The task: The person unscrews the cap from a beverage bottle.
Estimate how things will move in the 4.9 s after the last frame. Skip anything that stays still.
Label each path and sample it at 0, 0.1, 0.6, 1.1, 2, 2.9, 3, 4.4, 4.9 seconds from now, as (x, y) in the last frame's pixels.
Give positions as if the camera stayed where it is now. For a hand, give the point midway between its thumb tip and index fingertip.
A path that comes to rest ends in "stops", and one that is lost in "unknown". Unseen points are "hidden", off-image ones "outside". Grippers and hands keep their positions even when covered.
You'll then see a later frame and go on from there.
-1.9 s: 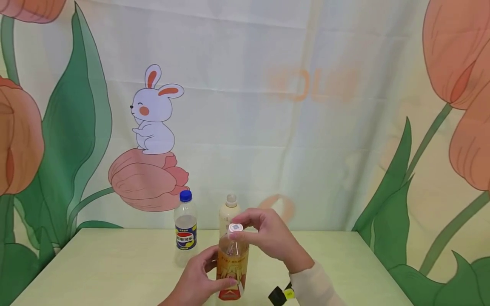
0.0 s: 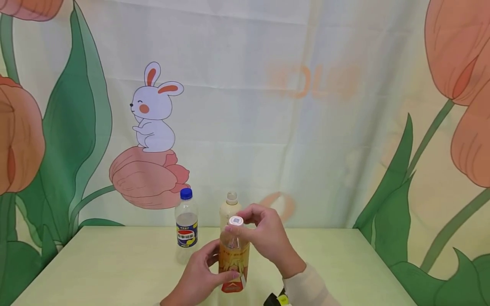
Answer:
amber tea bottle: (234, 261) (233, 261) (234, 261) (233, 260) (233, 260) (234, 261) (234, 261) (259, 240) (267, 236)
white bottle cap with QR code: (236, 221) (234, 222) (236, 222) (234, 222) (234, 220) (234, 221) (235, 220) (268, 240) (265, 272)
left hand: (232, 240) (231, 241) (232, 241) (230, 241) (231, 240) (232, 240) (232, 240) (254, 227) (259, 224)
right hand: (227, 216) (226, 216) (228, 215) (224, 214) (226, 210) (226, 213) (228, 215) (257, 231) (255, 259)

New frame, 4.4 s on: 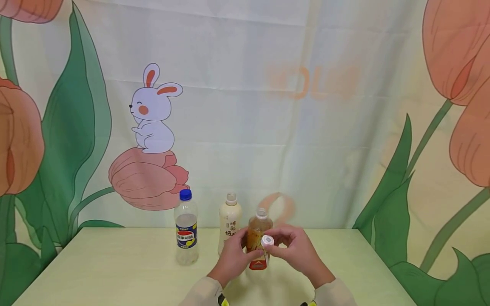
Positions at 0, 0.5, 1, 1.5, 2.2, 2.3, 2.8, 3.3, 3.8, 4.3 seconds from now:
amber tea bottle: (259, 241) (265, 237) (268, 236) (269, 234) (270, 234) (266, 237) stops
white bottle cap with QR code: (267, 241) (265, 273) (265, 285) (268, 286) stops
left hand: (254, 228) (259, 225) (260, 225) (260, 224) (257, 228) (255, 229) (248, 241) (221, 239) (193, 228) (182, 220)
right hand: (256, 231) (255, 260) (256, 272) (259, 273) (260, 270) (261, 265) (252, 250) (231, 248) (212, 234) (202, 209)

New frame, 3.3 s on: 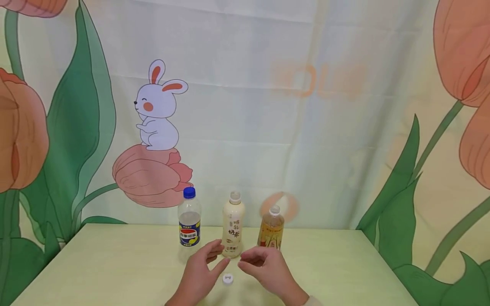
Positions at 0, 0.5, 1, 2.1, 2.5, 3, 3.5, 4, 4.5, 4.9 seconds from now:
clear Pepsi bottle: (189, 227) (189, 227) (189, 227) (188, 227) (188, 227) (189, 227) (189, 227) (198, 232) (221, 244) (236, 252)
blue bottle cap: (189, 192) (189, 192) (189, 192) (190, 192) (190, 192) (189, 192) (189, 192) (201, 191) (225, 197) (242, 204)
left hand: (224, 238) (196, 227) (185, 219) (194, 218) (193, 219) (194, 221) (195, 222) (204, 226) (225, 237) (237, 244)
right hand: (234, 247) (216, 232) (205, 207) (186, 182) (186, 184) (186, 185) (186, 185) (196, 187) (216, 194) (232, 199)

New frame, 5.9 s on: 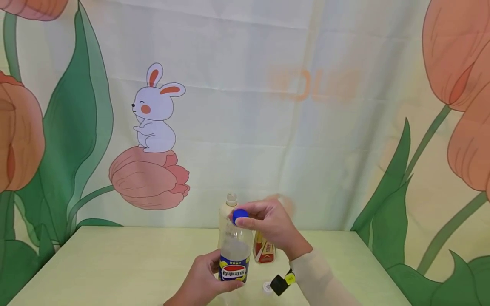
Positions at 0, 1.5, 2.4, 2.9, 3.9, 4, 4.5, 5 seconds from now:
right hand: (230, 209) (232, 204) (229, 203) (229, 202) (227, 198) (228, 199) (229, 199) (225, 201)

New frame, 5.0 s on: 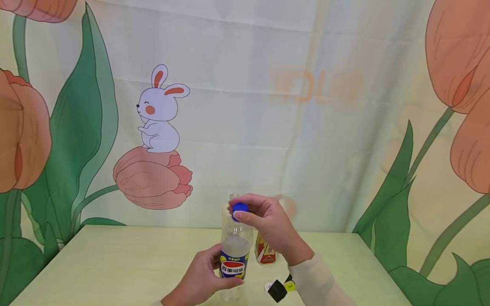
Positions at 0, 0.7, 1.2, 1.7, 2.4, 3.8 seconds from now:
clear Pepsi bottle: (234, 258) (228, 256) (217, 250) (200, 236) (196, 225) (195, 224)
blue bottle cap: (240, 209) (233, 206) (232, 200) (217, 224) (191, 267) (184, 280)
left hand: (237, 250) (232, 247) (222, 241) (207, 229) (200, 219) (200, 218)
right hand: (228, 202) (224, 201) (224, 194) (212, 217) (189, 254) (184, 269)

